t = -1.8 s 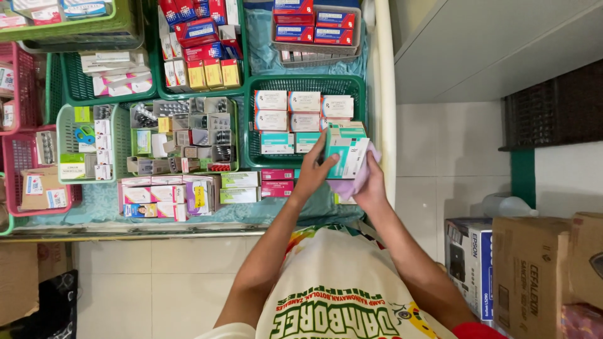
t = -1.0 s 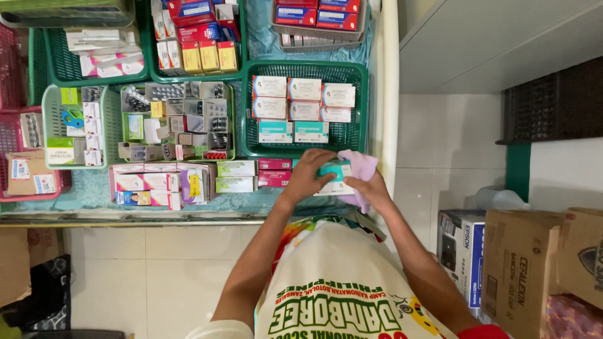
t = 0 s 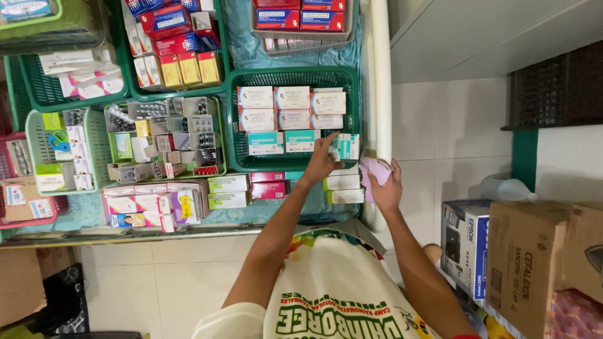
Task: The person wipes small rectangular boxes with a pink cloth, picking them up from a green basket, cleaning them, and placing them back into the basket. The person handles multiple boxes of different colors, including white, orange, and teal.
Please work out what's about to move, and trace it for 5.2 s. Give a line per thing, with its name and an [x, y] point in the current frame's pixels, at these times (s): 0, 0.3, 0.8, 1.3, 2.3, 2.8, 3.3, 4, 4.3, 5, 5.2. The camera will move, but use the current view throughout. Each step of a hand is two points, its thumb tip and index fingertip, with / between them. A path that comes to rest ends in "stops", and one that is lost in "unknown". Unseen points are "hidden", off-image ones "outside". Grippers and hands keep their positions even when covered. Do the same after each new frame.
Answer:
pink cloth: [374, 175] [376, 175] [375, 171] [375, 175] [374, 172] [378, 186] [379, 177] [322, 197] [331, 182] [357, 175] [352, 171]
teal and white medicine boxes: [345, 146] [334, 145] [335, 142] [334, 144] [335, 133] stops
white and lime green medicine box: [346, 196] [346, 196] [346, 196] [346, 196] [346, 196] [345, 197] [347, 181] hidden hidden [329, 197] [330, 188]
left hand: [344, 164]/[338, 134] [328, 158]/[329, 128] [345, 158]/[325, 135] [324, 159]/[332, 136] [345, 181]/[349, 170] [335, 205]/[338, 193] [340, 193]/[338, 175] [308, 175]/[318, 166] [302, 176]/[321, 168] [326, 196]/[328, 176] [321, 186]/[325, 166]
right hand: [368, 174]/[380, 161] [369, 173]/[381, 160] [370, 172]/[386, 159] [368, 175]/[381, 160] [368, 173]/[380, 159] [377, 189]/[388, 194] [367, 200]/[372, 185] [310, 233]/[306, 211] [314, 208]/[317, 186] [345, 177]/[351, 171] [336, 175]/[350, 160]

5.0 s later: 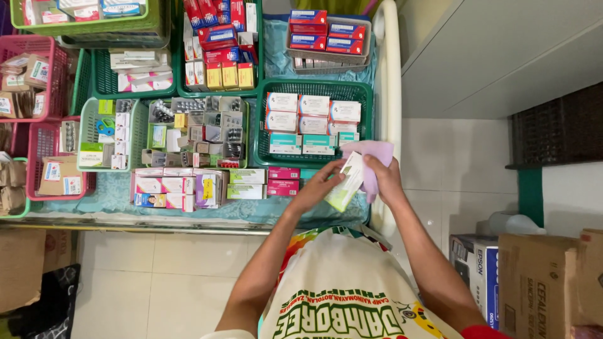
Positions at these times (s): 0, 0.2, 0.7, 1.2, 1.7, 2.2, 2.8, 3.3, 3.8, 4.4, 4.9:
pink cloth: [372, 159] [369, 154] [346, 153] [363, 140] [337, 159] [369, 137] [351, 176] [365, 152] [358, 173] [361, 140] [353, 171]
white and lime green medicine box: [346, 183] [347, 177] [334, 175] [350, 165] [323, 146] [350, 168] [331, 150] [346, 172] [336, 154] [347, 167] [341, 150]
left hand: [343, 177]/[346, 163] [339, 169]/[344, 155] [323, 148]/[338, 151] [343, 147]/[348, 149] [313, 135]/[328, 129] [359, 158]/[346, 142] [318, 140]/[319, 120] [352, 162]/[335, 142] [326, 140]/[326, 126] [341, 155]/[334, 139] [342, 149]/[333, 133]
right hand: [362, 159]/[366, 158] [354, 155]/[367, 146] [335, 177]/[339, 148] [353, 137]/[361, 130] [336, 179]/[337, 155] [361, 131]/[368, 131] [341, 181]/[349, 166] [353, 148]/[363, 142] [344, 174]/[353, 159] [361, 146]/[362, 138] [343, 179]/[359, 154]

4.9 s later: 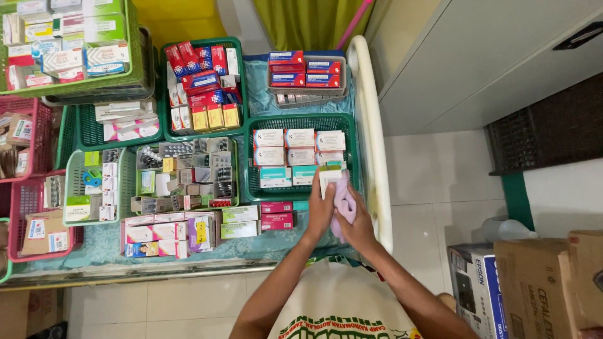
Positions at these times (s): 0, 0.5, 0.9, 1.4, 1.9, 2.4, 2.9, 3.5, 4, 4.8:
pink cloth: [344, 202] [345, 184] [340, 208] [353, 189] [346, 220] [378, 209] stops
white and lime green medicine box: [330, 183] [326, 198] [321, 188] [332, 197] [325, 200] [273, 175] [275, 169] [276, 163] [278, 166] [272, 163]
left hand: [331, 182]/[321, 167] [313, 181]/[331, 184] [305, 176]/[308, 168] [327, 190]/[325, 182] [338, 208]/[319, 184] [285, 178]/[292, 166] [278, 172]/[279, 165] [276, 175]/[281, 159] [275, 180]/[281, 163] [308, 171]/[309, 144]
right hand: [335, 210]/[348, 184] [339, 185]/[345, 177] [335, 216]/[340, 202] [354, 187]/[348, 186] [338, 218]/[342, 214] [377, 211]/[386, 201] [378, 209]/[393, 196] stops

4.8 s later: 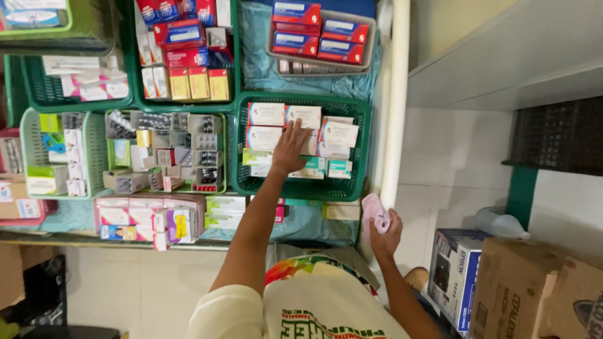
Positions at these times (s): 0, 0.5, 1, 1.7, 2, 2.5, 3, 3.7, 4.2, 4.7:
left hand: [303, 160]/[308, 129] [288, 143]/[285, 118] [289, 131]/[280, 116] [296, 157]/[270, 136] [305, 145]/[308, 120] [301, 148]/[305, 123] [328, 147]/[338, 129] [291, 153]/[293, 136] [293, 153]/[278, 119] [292, 150]/[282, 119]

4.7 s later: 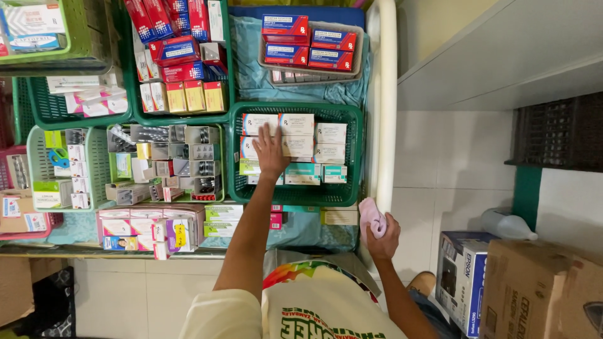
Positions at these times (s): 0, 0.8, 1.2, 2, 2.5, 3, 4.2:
left hand: [290, 158]/[279, 127] [301, 152]/[296, 126] [268, 153]/[264, 127] [268, 157]/[267, 116] [267, 155]/[262, 115] [270, 155]/[271, 120] [301, 151]/[305, 132]

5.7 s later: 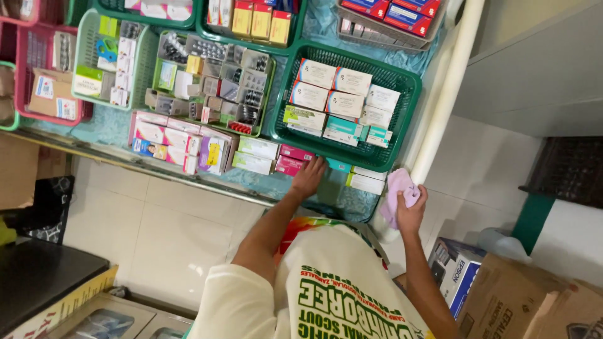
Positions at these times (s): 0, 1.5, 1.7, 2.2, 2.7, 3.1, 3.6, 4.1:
pink cloth: [400, 191] [361, 166] [366, 173] [384, 160] [406, 141] [375, 156] [393, 162] [383, 173]
white and lime green medicine box: [366, 184] hidden [372, 143] [368, 158] [374, 163] [352, 165] [362, 176] [355, 163]
left hand: [318, 176]/[325, 164] [337, 169]/[343, 148] [347, 163]/[360, 147] [354, 146]/[387, 144] [368, 139]/[395, 144] [350, 143]/[367, 148] [362, 156]/[374, 160] [377, 186]/[358, 147]
right hand: [399, 192]/[420, 186] [344, 194]/[361, 164] [350, 197]/[359, 173] [358, 176]/[390, 146] [392, 143]/[419, 116] [364, 169]/[379, 143] [393, 163]/[397, 147] [376, 176]/[376, 174]

